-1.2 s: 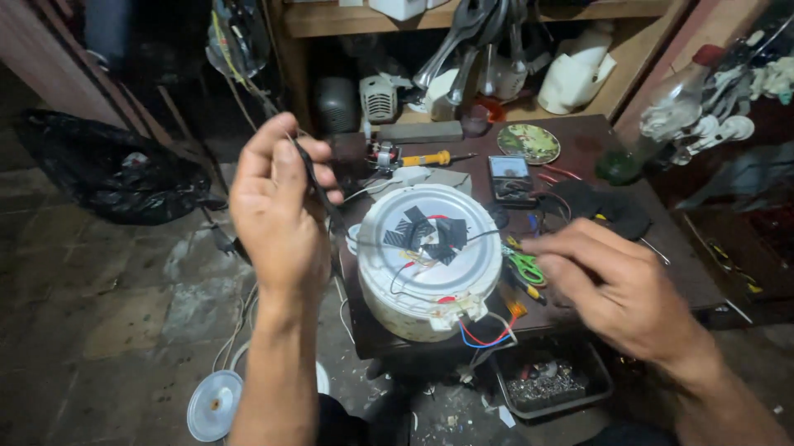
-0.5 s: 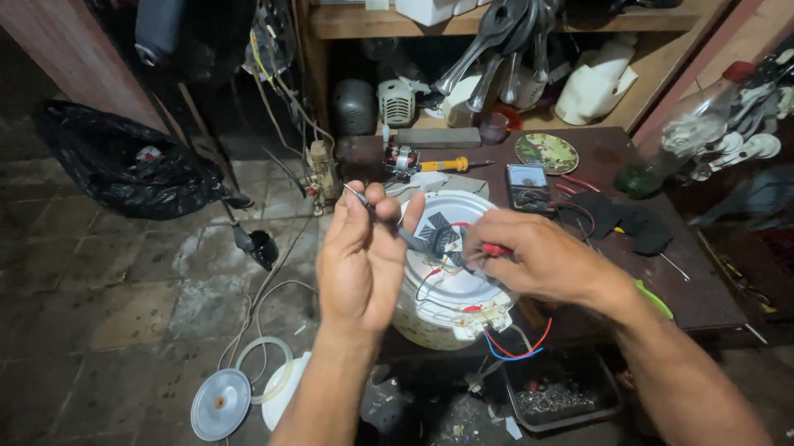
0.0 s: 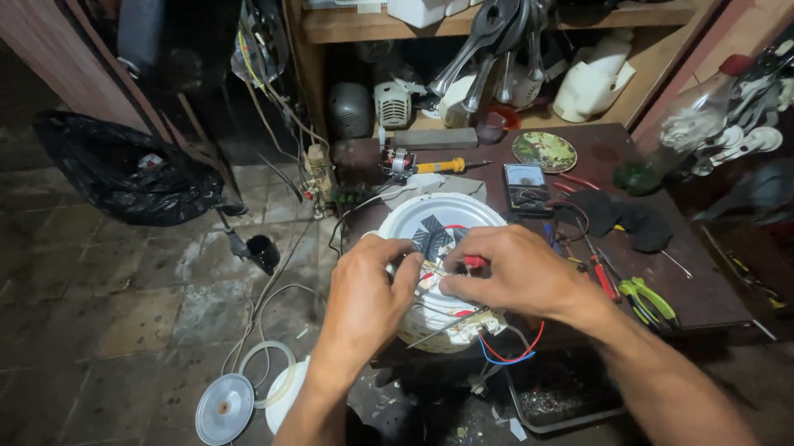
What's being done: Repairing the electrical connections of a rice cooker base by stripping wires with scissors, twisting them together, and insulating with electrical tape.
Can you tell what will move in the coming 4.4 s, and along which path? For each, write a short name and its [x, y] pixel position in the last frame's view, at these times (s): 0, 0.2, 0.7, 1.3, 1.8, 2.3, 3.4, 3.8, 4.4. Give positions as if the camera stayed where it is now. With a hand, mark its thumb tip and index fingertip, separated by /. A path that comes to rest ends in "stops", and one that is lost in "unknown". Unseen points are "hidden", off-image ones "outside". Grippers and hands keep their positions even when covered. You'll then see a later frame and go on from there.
black multimeter probe: [397, 263] [392, 259] [376, 249] [413, 300] hidden hidden hidden hidden hidden
left hand: [416, 256]/[414, 246] [419, 261]/[422, 241] [395, 242]/[381, 227] [399, 246]/[390, 239] [409, 263]/[408, 254] [431, 272]/[430, 260] [438, 276]/[412, 281] [437, 275]/[426, 272] [436, 256]/[417, 264]
right hand: [445, 284]/[446, 267] [448, 268]/[441, 253] [445, 266]/[432, 266] [472, 274]/[457, 271] [474, 271]/[458, 267] [476, 266]/[460, 265] [476, 264]/[461, 263] [476, 258]/[463, 263] [464, 266]/[469, 267]

